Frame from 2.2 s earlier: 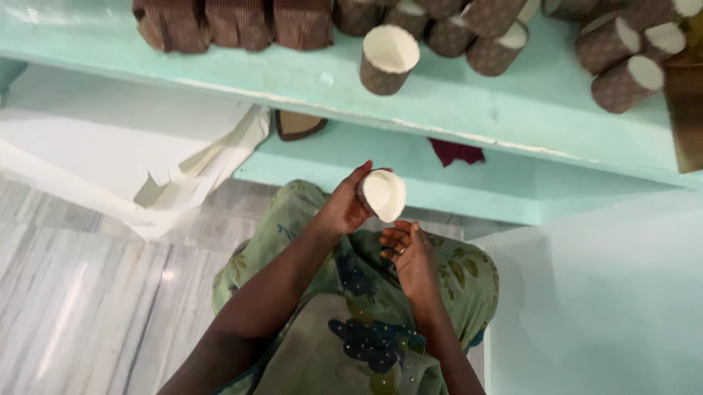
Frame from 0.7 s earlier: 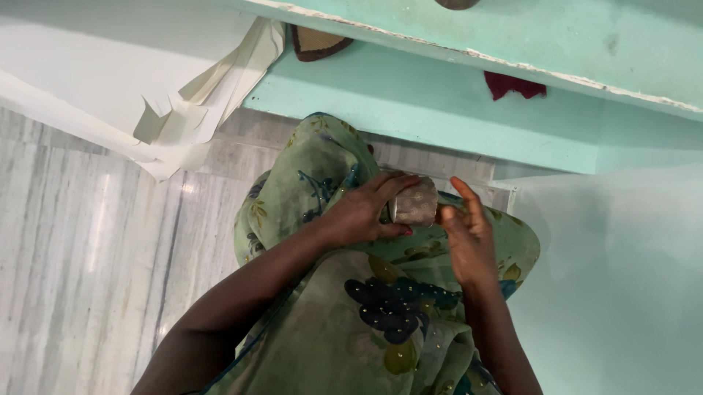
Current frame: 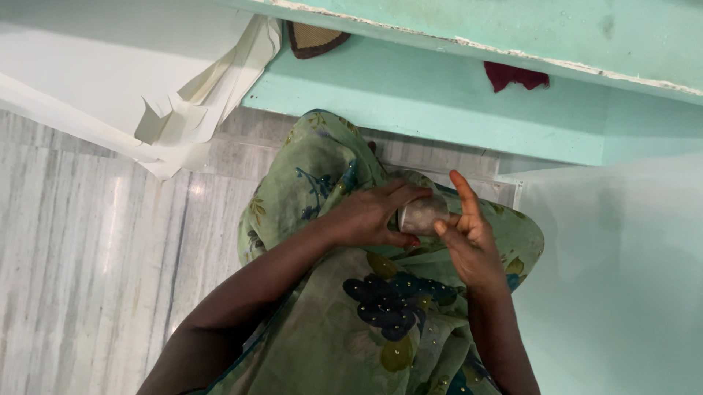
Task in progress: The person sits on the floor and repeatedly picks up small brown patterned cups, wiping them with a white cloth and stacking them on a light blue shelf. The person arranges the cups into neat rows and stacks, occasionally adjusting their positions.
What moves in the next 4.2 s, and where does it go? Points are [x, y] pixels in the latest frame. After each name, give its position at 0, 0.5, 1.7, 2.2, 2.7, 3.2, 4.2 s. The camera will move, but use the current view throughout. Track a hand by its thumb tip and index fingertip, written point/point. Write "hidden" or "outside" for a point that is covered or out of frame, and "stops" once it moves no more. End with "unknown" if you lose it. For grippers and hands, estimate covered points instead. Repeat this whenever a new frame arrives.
brown patterned paper cup: [422, 214] [416, 210] outside outside stops
left hand: [412, 249]/[429, 190] [417, 236]/[424, 180] [385, 44]/outside [388, 28]/outside [384, 26]/outside [372, 25]/[367, 6] [364, 30]/[356, 17]
right hand: [437, 223]/[452, 173] [453, 233]/[445, 182] outside outside outside outside outside

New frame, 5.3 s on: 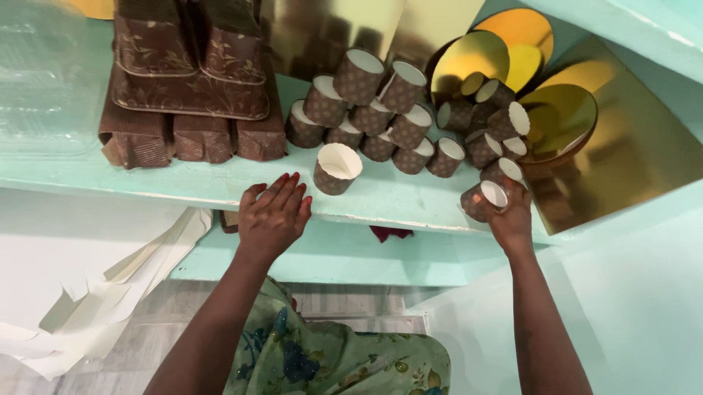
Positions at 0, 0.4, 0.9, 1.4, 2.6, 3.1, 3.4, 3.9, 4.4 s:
brown patterned paper cup: [336, 169] [336, 169] [336, 169] [336, 169] [402, 185] [433, 187] [430, 198] [473, 101] [445, 105]
brown patterned paper cup: [483, 200] [492, 171] [451, 131] [453, 136] stops
left hand: [305, 196]/[300, 188] [308, 196]/[303, 188] [313, 199]/[309, 189] [315, 199]/[310, 189] [318, 203]/[308, 186] stops
right hand: [477, 199]/[506, 176] [482, 169]/[503, 153] [463, 119]/[472, 115] [498, 146]/[501, 144] [425, 193]/[409, 195] [466, 196]/[470, 192] [419, 203]/[441, 176] [463, 105]/[485, 84] [539, 119]/[542, 112]

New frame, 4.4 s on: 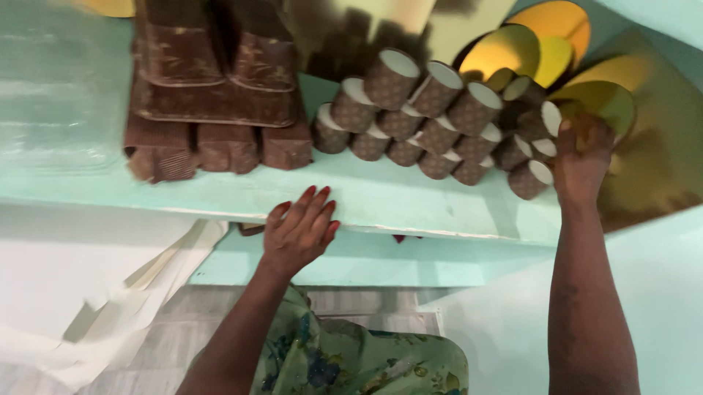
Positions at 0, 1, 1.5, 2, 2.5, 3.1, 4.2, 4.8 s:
brown patterned paper cup: [529, 179] [564, 141] [512, 60] [506, 190] [492, 184] stops
left hand: [334, 216]/[328, 204] [324, 221]/[321, 203] [324, 226]/[319, 205] stops
right hand: [566, 129]/[569, 121] [544, 143]/[587, 127] [498, 67]/[536, 42] [496, 192]/[519, 179] [518, 182]/[528, 171] [500, 158]/[524, 146] [501, 158]/[521, 143] [538, 158]/[544, 152]

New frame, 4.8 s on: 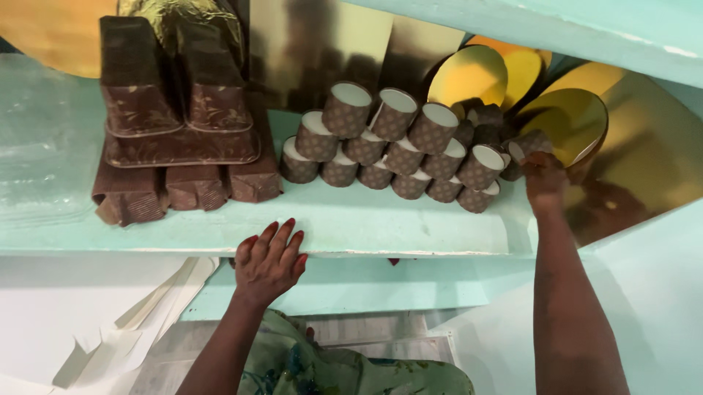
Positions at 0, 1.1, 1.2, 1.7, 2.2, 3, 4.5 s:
brown patterned paper cup: hidden [484, 190] [430, 206] [409, 209] [424, 224] [497, 133] [472, 134]
right hand: [525, 162]/[531, 156] [499, 195]/[493, 202] [454, 210]/[451, 205] [438, 221]/[435, 203] [435, 241]/[466, 218] [485, 138]/[515, 119] [498, 195]/[501, 172]

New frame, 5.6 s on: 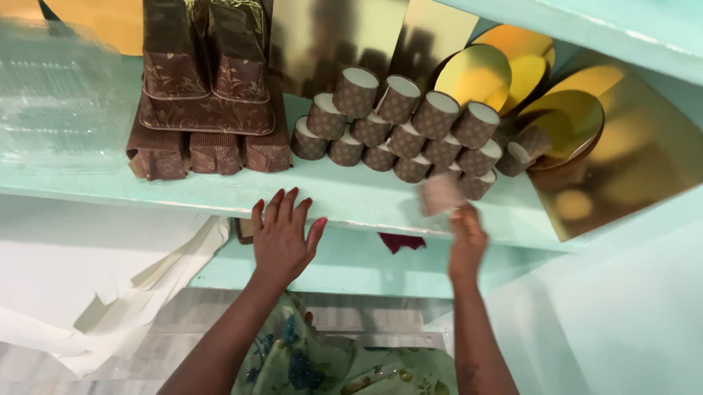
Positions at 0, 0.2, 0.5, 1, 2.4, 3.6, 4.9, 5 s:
brown patterned paper cup: [440, 194] [359, 214] [375, 210] [392, 66] [395, 74] stops
brown patterned paper cup: [532, 142] [532, 142] [532, 142] [532, 142] [530, 139] [476, 68] [438, 85] [438, 85]
left hand: [320, 220]/[307, 198] [330, 211]/[333, 199] [366, 199]/[363, 186] [409, 73]/[389, 40] [416, 224]/[408, 208] [419, 222]/[407, 207] [409, 224]/[399, 208] [410, 223]/[398, 207]
right hand: [454, 212]/[450, 209] [380, 230]/[380, 212] [409, 231]/[415, 208] [490, 210]/[500, 206] [515, 144]/[522, 135] [477, 79]/[501, 56] [511, 156]/[539, 130] [513, 162]/[531, 137]

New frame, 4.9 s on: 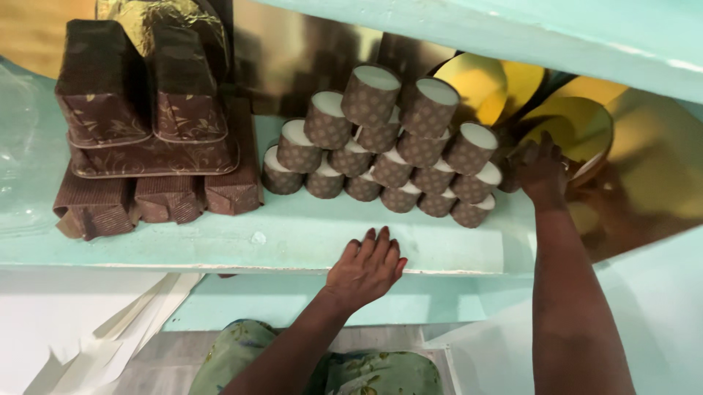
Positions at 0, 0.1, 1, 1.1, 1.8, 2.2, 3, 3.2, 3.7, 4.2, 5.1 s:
brown patterned paper cup: [518, 162] [514, 162] [443, 219] [432, 217] [441, 225] [519, 116] [479, 113] stops
brown patterned paper cup: hidden hidden [514, 174] [514, 174] [514, 174] [514, 174] [514, 174] [515, 166] [527, 177] [546, 215] [509, 210]
right hand: [514, 159]/[544, 129] [515, 165]/[536, 136] [466, 208]/[458, 203] [455, 211]/[449, 206] [432, 227]/[453, 199] [521, 119]/[547, 99] [556, 132]/[556, 131] [525, 170]/[533, 158] [541, 182]/[541, 173] [577, 225]/[572, 222] [543, 173]/[536, 174]

